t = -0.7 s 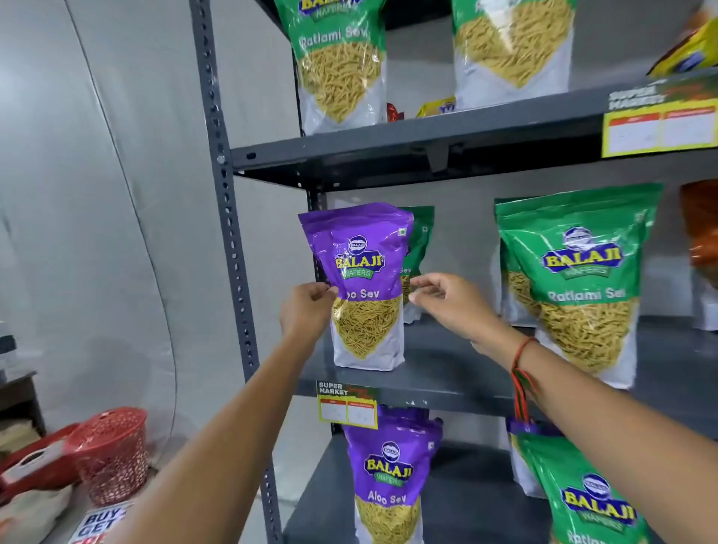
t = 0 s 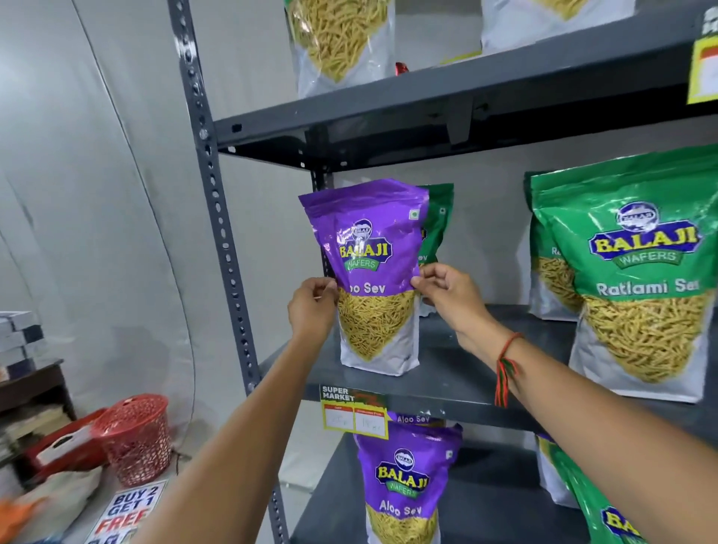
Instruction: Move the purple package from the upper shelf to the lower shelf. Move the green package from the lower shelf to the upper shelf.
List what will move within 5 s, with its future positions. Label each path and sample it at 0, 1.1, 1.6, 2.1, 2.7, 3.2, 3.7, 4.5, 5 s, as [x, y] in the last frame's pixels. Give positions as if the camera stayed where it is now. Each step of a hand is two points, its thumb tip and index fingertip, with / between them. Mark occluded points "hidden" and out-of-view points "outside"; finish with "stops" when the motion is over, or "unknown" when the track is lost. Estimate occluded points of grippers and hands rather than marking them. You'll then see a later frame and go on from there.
purple Balaji Aloo Sev package: [371, 278] [484, 507] [489, 542] [492, 535] stops
green Balaji Ratlami Sev package: [606, 518] [606, 518] [606, 518] [606, 518] [606, 518] outside outside [403, 283] [404, 284]
left hand: [332, 281]/[334, 285] [406, 511]/[413, 522] outside [444, 539]/outside outside outside outside [365, 291]/[363, 301] [409, 371]/[367, 342]
right hand: [412, 280]/[412, 280] [577, 522]/[575, 518] [544, 531]/[543, 530] [541, 535]/[534, 526] outside outside outside [456, 298]/[456, 299] [420, 377]/[430, 334]

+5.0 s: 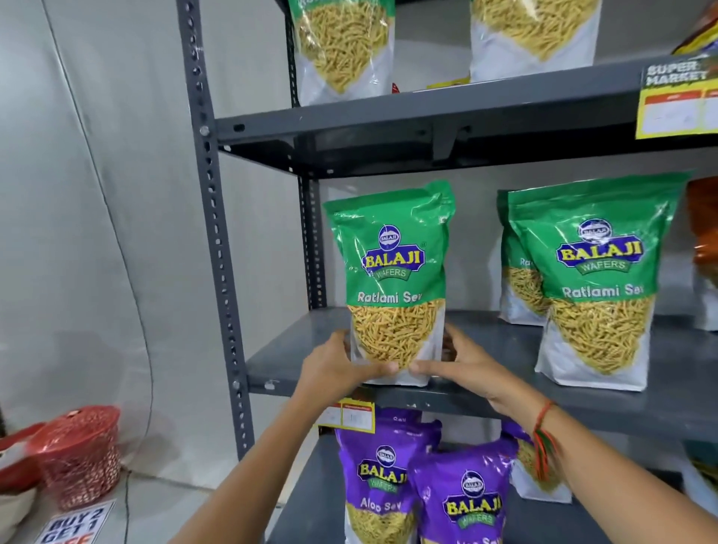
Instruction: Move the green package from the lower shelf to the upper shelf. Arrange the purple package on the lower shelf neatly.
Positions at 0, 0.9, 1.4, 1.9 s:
green Balaji Ratlami Sev package: [393, 285] [372, 280] stops
left hand: [399, 365]/[355, 339] [367, 353]/[333, 333] outside/[420, 542] outside
right hand: [410, 369]/[418, 331] [404, 346]/[426, 313] outside/[534, 514] outside

